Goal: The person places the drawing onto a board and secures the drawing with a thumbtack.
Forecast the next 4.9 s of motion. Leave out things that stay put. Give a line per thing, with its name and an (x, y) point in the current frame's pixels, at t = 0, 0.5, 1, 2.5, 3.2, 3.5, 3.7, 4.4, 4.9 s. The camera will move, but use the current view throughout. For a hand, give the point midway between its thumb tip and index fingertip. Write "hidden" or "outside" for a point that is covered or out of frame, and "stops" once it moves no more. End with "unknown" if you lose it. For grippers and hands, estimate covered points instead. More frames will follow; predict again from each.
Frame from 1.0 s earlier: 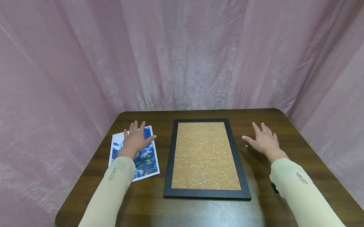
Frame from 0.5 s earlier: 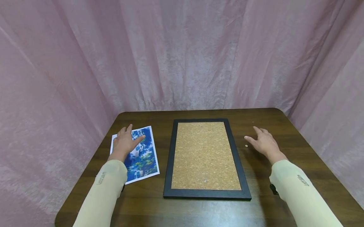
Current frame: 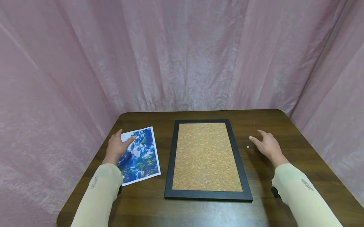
left hand: (126, 133) (114, 142) (111, 147) (109, 156) (113, 159) (113, 158) (112, 159) (110, 156) (111, 153)
right hand: (252, 133) (254, 134) (255, 135) (250, 140) (246, 145) stops

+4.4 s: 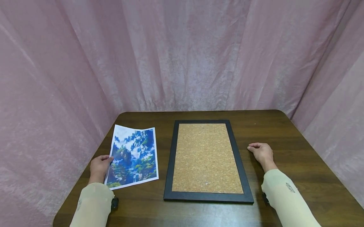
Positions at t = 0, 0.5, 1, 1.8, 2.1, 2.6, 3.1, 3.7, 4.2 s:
blue landscape drawing: (133, 157) (132, 156) (136, 144) (150, 126) (151, 125) (153, 126) (154, 128) (155, 130) (155, 132)
left hand: (110, 157) (110, 154) (113, 144) (127, 128) stops
right hand: (246, 147) (247, 147) (247, 147) (247, 147) (234, 151) (209, 135) (198, 121) (196, 113) (196, 112)

